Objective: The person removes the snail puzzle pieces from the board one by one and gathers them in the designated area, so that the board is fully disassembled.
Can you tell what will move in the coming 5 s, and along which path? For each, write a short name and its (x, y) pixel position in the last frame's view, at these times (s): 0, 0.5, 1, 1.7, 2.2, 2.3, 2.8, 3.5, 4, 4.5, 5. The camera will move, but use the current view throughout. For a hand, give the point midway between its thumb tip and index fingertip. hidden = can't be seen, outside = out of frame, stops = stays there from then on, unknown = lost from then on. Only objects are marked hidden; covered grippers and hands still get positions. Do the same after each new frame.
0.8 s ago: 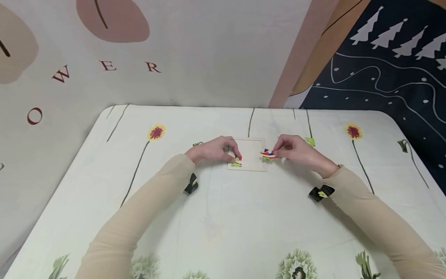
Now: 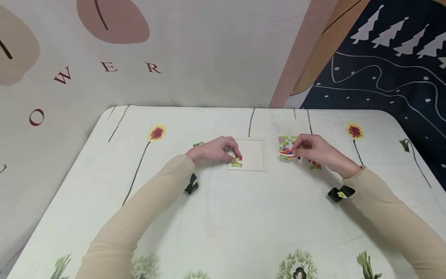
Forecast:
red, white and purple puzzle piece: (288, 154) (293, 156) (298, 159) (300, 164) stops
left hand: (231, 160) (231, 160) (231, 160) (231, 160) (231, 160) (231, 160) (230, 158) (227, 150) unknown
right hand: (287, 151) (294, 152) (298, 155) (298, 160) (298, 159) (297, 157) (282, 154) (253, 158) (238, 156) (234, 156) (234, 157)

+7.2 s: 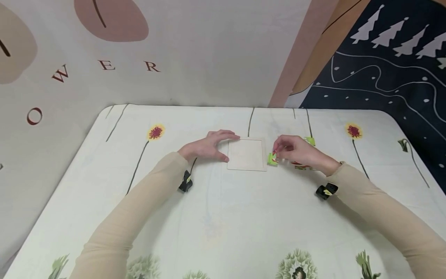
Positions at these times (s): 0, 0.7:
green corner puzzle piece: (272, 160) (282, 162)
right hand: (270, 153) (278, 155)

